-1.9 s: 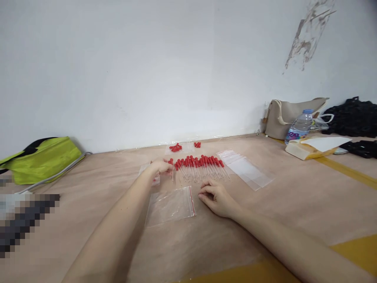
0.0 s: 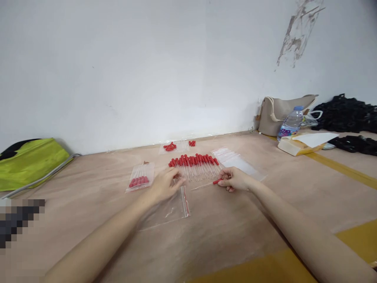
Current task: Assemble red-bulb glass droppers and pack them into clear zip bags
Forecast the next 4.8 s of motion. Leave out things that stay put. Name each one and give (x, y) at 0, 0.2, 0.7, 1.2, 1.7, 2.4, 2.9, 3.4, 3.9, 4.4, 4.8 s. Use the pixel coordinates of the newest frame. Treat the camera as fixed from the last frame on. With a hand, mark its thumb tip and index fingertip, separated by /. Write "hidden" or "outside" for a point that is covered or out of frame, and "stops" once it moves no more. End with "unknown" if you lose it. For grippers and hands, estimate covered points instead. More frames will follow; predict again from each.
clear zip bag: (167, 210) (169, 205) (170, 205) (185, 203) (183, 205) (183, 202) stops
red-bulb glass dropper: (209, 185) (205, 188) (207, 187) (193, 200) (184, 206) stops
red-bulb glass dropper: hidden hidden hidden hidden hidden hidden hidden (220, 172) (211, 185) (211, 184) (192, 196)
left hand: (184, 179)/(182, 178) (165, 213)/(170, 192) (165, 221)/(170, 194) (185, 219)/(188, 191) (185, 217)/(188, 192) (169, 215)/(175, 207) (169, 214)/(176, 206) (169, 214)/(176, 206) (170, 214)/(177, 205) (169, 213)/(175, 198) (169, 212)/(174, 195)
right hand: (216, 186)/(220, 181) (214, 188)/(217, 183) (215, 186)/(218, 182) (204, 198)/(205, 195) (198, 204)/(199, 202) (201, 168)/(201, 170) (191, 156)/(193, 158) (228, 156)/(229, 160) (223, 169)/(224, 174) (222, 171)/(224, 176) (204, 192)/(204, 190)

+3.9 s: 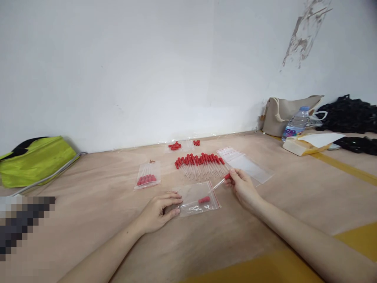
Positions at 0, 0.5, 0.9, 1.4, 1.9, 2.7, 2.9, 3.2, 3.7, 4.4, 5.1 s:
red-bulb glass dropper: (220, 182) (220, 181) (203, 193) (195, 199) stops
red-bulb glass dropper: hidden hidden hidden hidden hidden (226, 174) (222, 176) (224, 176) (204, 187) (195, 197) (195, 197)
left hand: (179, 210)/(185, 202) (179, 209)/(184, 196) (178, 209)/(183, 192) (178, 210)/(186, 200) (177, 210)/(186, 203) (179, 210)/(186, 199) (179, 210)/(186, 199) (179, 209)/(186, 199) (179, 209)/(183, 191) (179, 209)/(184, 196) unknown
right hand: (231, 167)/(232, 172) (229, 169)/(231, 174) (212, 190)/(212, 188) (210, 176)/(211, 178) (205, 154)/(206, 156) (234, 161)/(235, 163) (231, 163)/(231, 165) (230, 163)/(232, 166) (214, 182)/(213, 181) (208, 190)/(206, 189) (203, 162)/(204, 154)

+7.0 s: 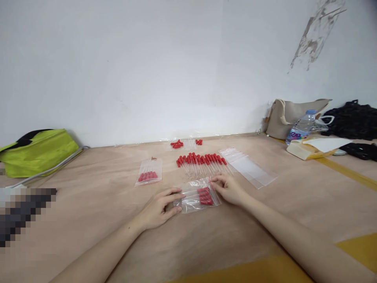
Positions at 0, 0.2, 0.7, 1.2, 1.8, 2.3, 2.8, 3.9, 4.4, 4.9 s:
clear zip bag: (197, 196) (197, 196) (196, 196) (196, 196) (196, 196) (196, 196) (197, 197) (181, 200) (155, 168) (156, 169)
red-bulb glass dropper: hidden hidden (229, 164) (226, 174) (205, 184) (196, 189) (195, 192) hidden hidden hidden
left hand: (180, 208)/(186, 195) (179, 208)/(186, 197) (179, 208)/(185, 196) (180, 207)/(185, 194) (180, 208)/(182, 191) (180, 208)/(183, 190) (179, 209)/(185, 192) (182, 195)/(185, 191) (157, 166)/(156, 165) (155, 165)/(149, 154)
right hand: (214, 181)/(211, 183) (227, 166)/(227, 163) (225, 159)/(227, 157) (225, 171)/(232, 165) (210, 182)/(215, 180) (207, 184)/(204, 186) (210, 177)/(211, 183) (200, 199)/(203, 200) (243, 168)/(249, 166) (246, 169)/(250, 173)

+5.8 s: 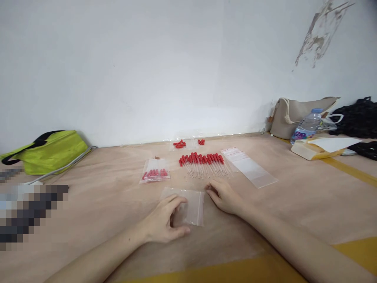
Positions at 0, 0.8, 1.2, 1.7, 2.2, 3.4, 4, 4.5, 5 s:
clear zip bag: (185, 207) (184, 204) (185, 205) (185, 205) (186, 204) (190, 201) stops
red-bulb glass dropper: hidden hidden hidden hidden hidden hidden hidden (214, 170) (201, 186)
right hand: (211, 191)/(207, 192) (207, 204)/(202, 198) (208, 206)/(201, 199) (207, 206)/(204, 205) (207, 206)/(205, 202) (205, 181)/(207, 183) (198, 161)/(198, 154) (215, 167)/(220, 154) (206, 187)/(210, 182)

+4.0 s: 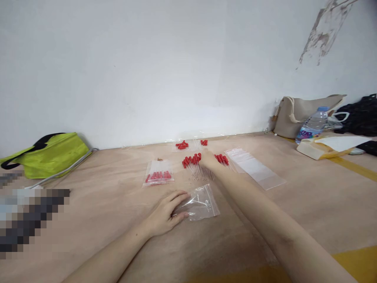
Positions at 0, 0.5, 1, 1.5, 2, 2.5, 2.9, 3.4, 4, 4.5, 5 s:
red-bulb glass dropper: hidden (222, 172) (212, 191) (206, 197) (200, 198) (204, 200) stops
red-bulb glass dropper: hidden hidden hidden hidden hidden hidden hidden (236, 176) (218, 190) (209, 204) (206, 203)
left hand: (186, 213)/(192, 196) (187, 212)/(192, 195) (187, 211)/(191, 193) (192, 212)/(193, 191) (183, 211)/(189, 198) (183, 210)/(183, 206) (184, 212)/(189, 203) (187, 212)/(196, 199) (187, 214)/(192, 192) stops
right hand: (201, 162)/(201, 155) (221, 169)/(225, 155) (213, 189)/(216, 184) (213, 196)/(208, 189) (209, 193)/(209, 195) (215, 165)/(214, 166) (214, 164)/(213, 166) (231, 176)/(238, 161) (220, 191)/(220, 186) (217, 198)/(215, 194) (217, 205)/(212, 197)

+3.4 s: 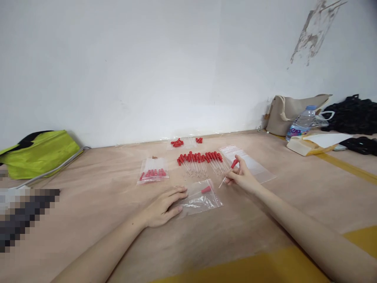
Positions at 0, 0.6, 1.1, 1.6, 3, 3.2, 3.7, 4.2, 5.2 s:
red-bulb glass dropper: (229, 172) (211, 186) (202, 200) stops
red-bulb glass dropper: hidden hidden hidden hidden (224, 174) (221, 175) (200, 191) (195, 193) (195, 193)
red-bulb glass dropper: hidden hidden hidden hidden hidden hidden (225, 165) (225, 165) (224, 174)
left hand: (181, 208)/(190, 196) (182, 211)/(186, 189) (181, 210)/(186, 189) (182, 210)/(187, 191) (182, 210)/(185, 201) (182, 210)/(182, 203) (182, 210)/(187, 191) (183, 211)/(188, 194) (182, 210)/(186, 201)
right hand: (225, 173)/(232, 158) (214, 187)/(213, 183) (211, 194)/(209, 190) (210, 200)/(206, 193) (222, 170)/(230, 163) (220, 172)/(227, 166) (208, 189)/(207, 186) (223, 169)/(222, 166) (223, 170)/(231, 164)

